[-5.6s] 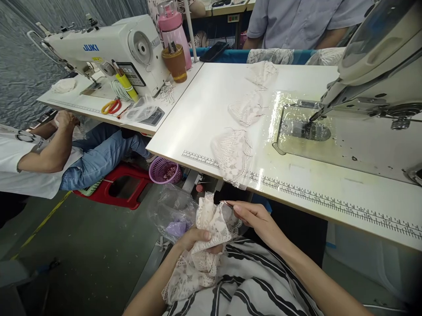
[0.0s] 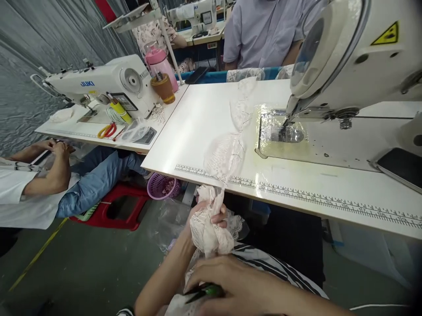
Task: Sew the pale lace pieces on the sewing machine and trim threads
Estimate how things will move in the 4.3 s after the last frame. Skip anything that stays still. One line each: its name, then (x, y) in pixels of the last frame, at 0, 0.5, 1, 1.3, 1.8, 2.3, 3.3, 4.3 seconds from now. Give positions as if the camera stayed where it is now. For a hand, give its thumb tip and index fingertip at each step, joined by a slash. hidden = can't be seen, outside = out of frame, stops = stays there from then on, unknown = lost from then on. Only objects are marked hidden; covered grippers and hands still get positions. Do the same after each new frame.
green-handled thread snips: (206, 291) (221, 205) (219, 203) (220, 202) (222, 207) (223, 204) (233, 178) (229, 214)
bunch of pale lace pieces: (210, 233) (204, 253) (203, 252) (202, 252) (204, 252) (206, 248) hidden hidden
chain of sewn pale lace pieces: (234, 133) (227, 139) (226, 139) (229, 133) (229, 133) (229, 133) (231, 133) hidden
left hand: (212, 198)/(221, 214) (207, 224)/(213, 237) (206, 222)/(213, 237) (209, 221)/(214, 235) stops
right hand: (198, 312)/(185, 291) (221, 202)/(220, 213) (219, 199)/(233, 214) (223, 200)/(215, 201) (223, 209)/(215, 201) (224, 207)/(216, 202) (235, 181)/(224, 173) (238, 210)/(224, 220)

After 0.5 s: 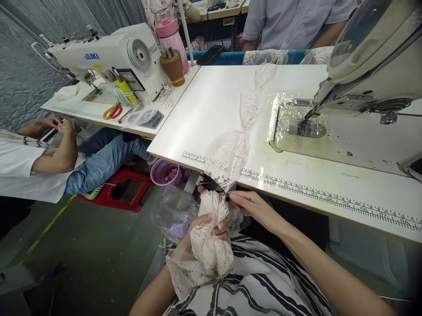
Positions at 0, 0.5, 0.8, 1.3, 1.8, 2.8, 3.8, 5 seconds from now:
green-handled thread snips: (229, 197) (227, 195) (228, 194) (229, 199) (230, 196) (244, 171) (238, 207) hidden
chain of sewn pale lace pieces: (243, 128) (241, 128) (246, 121) (246, 121) (246, 121) (246, 121) hidden (250, 120)
right hand: (229, 193)/(226, 205) (228, 190)/(241, 207) (232, 193)/(222, 192) (232, 201)/(222, 192) (232, 200)/(223, 193) (246, 174)/(234, 165) (249, 203)/(232, 212) unknown

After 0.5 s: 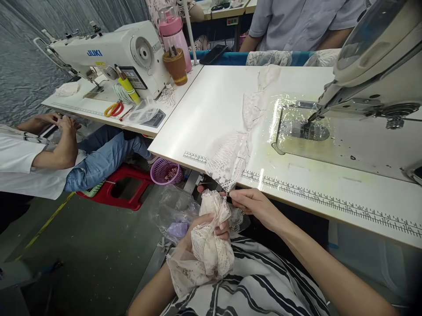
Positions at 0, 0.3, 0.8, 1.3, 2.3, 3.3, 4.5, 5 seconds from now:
green-handled thread snips: (229, 196) (230, 195) (231, 200) (232, 197) (247, 172) (241, 208) hidden hidden
chain of sewn pale lace pieces: (245, 128) (250, 122) (250, 122) (250, 122) (250, 122) hidden (254, 121) (254, 121)
right hand: (230, 192)/(243, 208) (234, 194)/(223, 193) (234, 202)/(224, 193) (234, 201)/(224, 194) (248, 175)/(236, 166) (252, 205)/(234, 214) unknown

